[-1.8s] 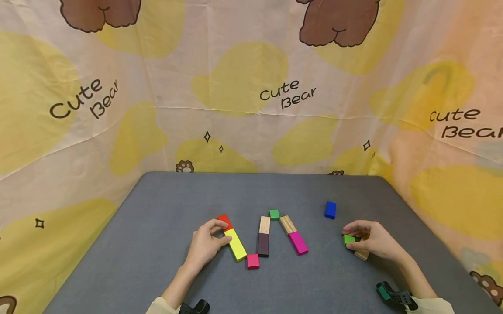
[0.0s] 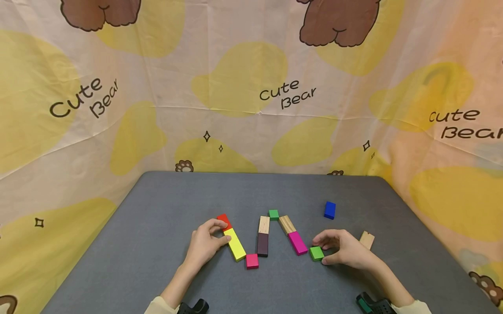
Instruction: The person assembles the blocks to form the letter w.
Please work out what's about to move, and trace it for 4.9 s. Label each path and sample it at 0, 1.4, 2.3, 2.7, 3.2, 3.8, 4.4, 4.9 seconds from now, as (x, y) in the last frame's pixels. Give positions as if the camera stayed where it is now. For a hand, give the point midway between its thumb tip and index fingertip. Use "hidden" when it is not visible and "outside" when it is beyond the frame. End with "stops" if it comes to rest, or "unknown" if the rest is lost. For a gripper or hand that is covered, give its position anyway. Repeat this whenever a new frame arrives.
right hand: (315, 254) (313, 257) (315, 249) (334, 236) (354, 235) (362, 240) (360, 243) (359, 244)

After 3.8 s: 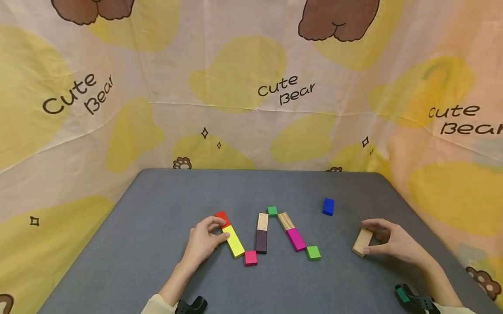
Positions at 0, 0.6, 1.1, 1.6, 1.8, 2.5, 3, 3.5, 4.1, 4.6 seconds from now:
long plain wooden block: (362, 242) (361, 241) (361, 241) (361, 242) (361, 241) (346, 234) (331, 236) (330, 237) (323, 234) (322, 234)
right hand: (360, 237) (359, 239) (357, 241) (356, 241) (355, 240) (342, 234) (327, 235) (330, 235) (324, 234) (322, 235)

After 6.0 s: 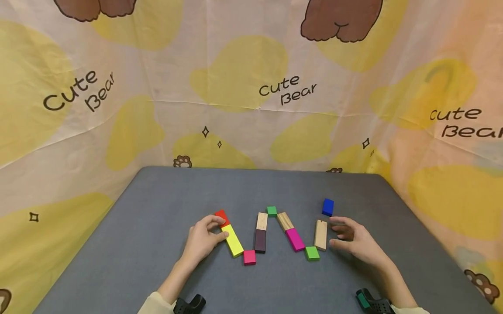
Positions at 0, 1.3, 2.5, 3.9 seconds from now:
right hand: (328, 230) (327, 205) (323, 207) (321, 209)

